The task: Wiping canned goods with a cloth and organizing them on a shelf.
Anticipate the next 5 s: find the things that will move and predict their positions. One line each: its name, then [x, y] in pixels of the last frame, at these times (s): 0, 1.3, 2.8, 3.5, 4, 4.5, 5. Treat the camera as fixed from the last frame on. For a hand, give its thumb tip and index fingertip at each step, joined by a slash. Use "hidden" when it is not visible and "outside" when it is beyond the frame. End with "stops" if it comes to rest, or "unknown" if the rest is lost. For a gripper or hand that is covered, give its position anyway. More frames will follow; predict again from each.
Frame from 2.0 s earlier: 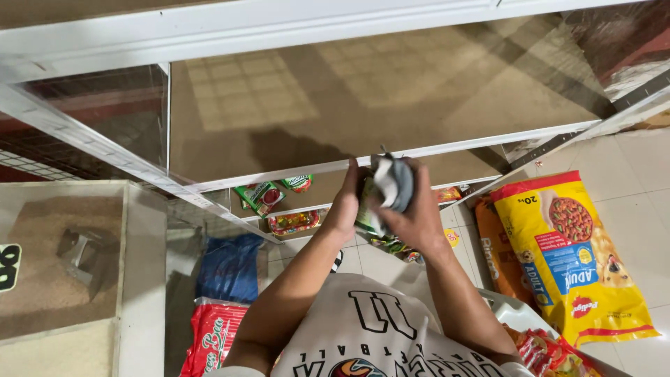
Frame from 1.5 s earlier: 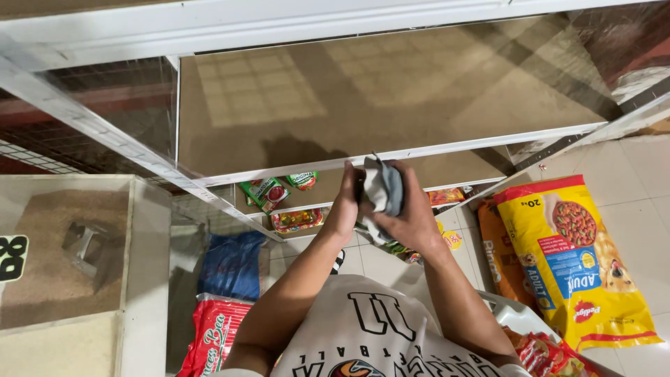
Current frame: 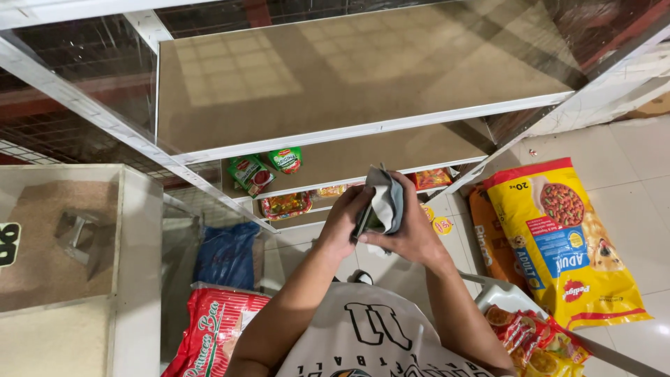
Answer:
green labeled can: [368, 217] [394, 219] [394, 206] [397, 203] [395, 204] [395, 204] [402, 197]
gray and white cloth: [385, 201] [425, 196] [424, 189] stops
left hand: [367, 192]/[376, 191] [386, 191]/[396, 191] [390, 175]/[409, 178] [383, 172]/[405, 181] [385, 175]/[401, 177] [387, 178]/[403, 175] [397, 183]/[401, 176]
right hand: [364, 227]/[391, 174] [402, 211]/[424, 173] [404, 205]/[430, 163] [405, 206]/[433, 164] [402, 207]/[428, 166] [402, 205]/[429, 166] [400, 214]/[433, 164]

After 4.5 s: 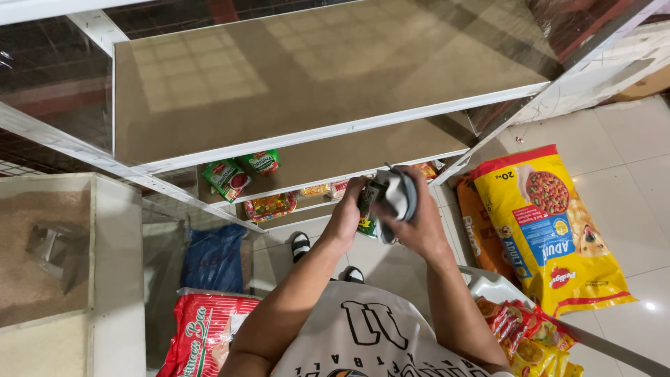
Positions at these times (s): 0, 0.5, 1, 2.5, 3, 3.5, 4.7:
green labeled can: [370, 206] [376, 199] [385, 204] [379, 207] [388, 202] [382, 202] [382, 205]
gray and white cloth: [397, 197] [398, 192] [422, 185] [411, 189] [434, 182] [415, 188] [418, 183]
left hand: [360, 180]/[377, 176] [370, 185]/[375, 178] [376, 176]/[385, 170] [365, 177]/[382, 170] [382, 181]/[395, 172] [365, 173]/[388, 175] [376, 179]/[389, 168]
right hand: [373, 210]/[400, 167] [371, 220]/[403, 166] [397, 191]/[421, 163] [379, 205]/[407, 164] [437, 180]/[439, 166] [390, 205]/[417, 160] [394, 201]/[417, 160]

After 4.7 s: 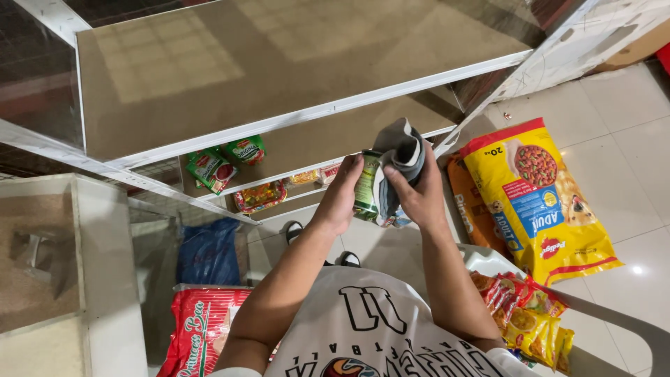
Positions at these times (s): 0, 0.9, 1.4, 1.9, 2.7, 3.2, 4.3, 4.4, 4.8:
green labeled can: [367, 185] [375, 177] [373, 184] [380, 191] [373, 193] [380, 187] [387, 186] [381, 186] [381, 179]
gray and white cloth: [401, 160] [420, 152] [400, 168] [422, 154] [407, 169] [425, 165] [437, 169] [412, 187] [407, 206]
left hand: [359, 159]/[372, 148] [367, 149]/[386, 154] [356, 149]/[385, 160] [369, 162]/[384, 156] [358, 164]/[373, 153] [371, 168]/[380, 162] [404, 204]/[393, 162] [405, 201]/[395, 160] [403, 200]/[401, 153]
right hand: [379, 180]/[399, 137] [412, 190]/[413, 155] [377, 193]/[404, 140] [407, 168]/[413, 150] [382, 186]/[400, 145] [433, 168]/[420, 157] [439, 170]/[434, 150] [421, 198]/[416, 160] [398, 239]/[400, 180]

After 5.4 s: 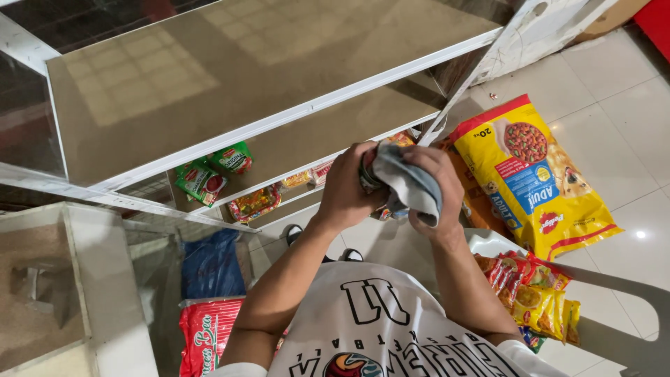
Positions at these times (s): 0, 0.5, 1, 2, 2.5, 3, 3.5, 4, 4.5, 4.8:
green labeled can: [370, 173] hidden hidden [369, 164] [376, 167] [383, 174] [374, 173] [365, 173] [369, 187] [378, 187]
gray and white cloth: [406, 184] [393, 188] [386, 188] [402, 199] [406, 197] [403, 212] [394, 197] [390, 194] [398, 213] [431, 196]
left hand: [391, 192]/[377, 146] [388, 196]/[384, 156] [383, 190]/[380, 159] [388, 178]/[377, 140] [397, 189]/[388, 147] [397, 181]/[395, 153] [393, 186]/[384, 151] [391, 189]/[381, 153] [392, 196]/[383, 174] [396, 208]/[388, 161]
right hand: [401, 197]/[405, 162] [388, 207]/[387, 163] [384, 200]/[382, 165] [402, 219]/[392, 172] [405, 215]/[404, 169] [387, 210]/[400, 181] [376, 194]/[387, 170] [377, 193]/[385, 169] [386, 210]/[390, 190] [424, 211]/[438, 171]

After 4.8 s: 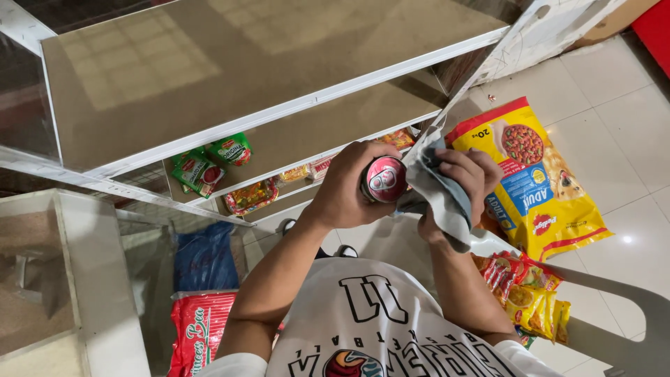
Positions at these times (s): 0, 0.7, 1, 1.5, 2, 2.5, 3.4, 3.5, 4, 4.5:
green labeled can: [383, 180] [382, 183] [385, 177] [371, 181] [370, 182] [368, 168] [362, 144] [359, 140] [350, 143] [372, 154]
gray and white cloth: [438, 191] [460, 192] [438, 190] [416, 222] [412, 188] [423, 191] [390, 179] [377, 192] [380, 172] [412, 158]
left hand: [401, 202]/[395, 155] [391, 198]/[393, 158] [395, 196]/[391, 148] [393, 209]/[387, 163] [388, 203]/[389, 161] [391, 199]/[387, 157] [347, 121]/[381, 132] [344, 119]/[378, 130] [359, 131]/[359, 126] [384, 150]/[378, 123]
right hand: [431, 205]/[445, 166] [466, 197]/[458, 163] [460, 223]/[448, 159] [396, 216]/[401, 195] [413, 201]/[408, 163] [428, 207]/[411, 169] [377, 174]/[395, 160] [369, 184]/[384, 164] [352, 208]/[398, 137] [403, 146]/[401, 137]

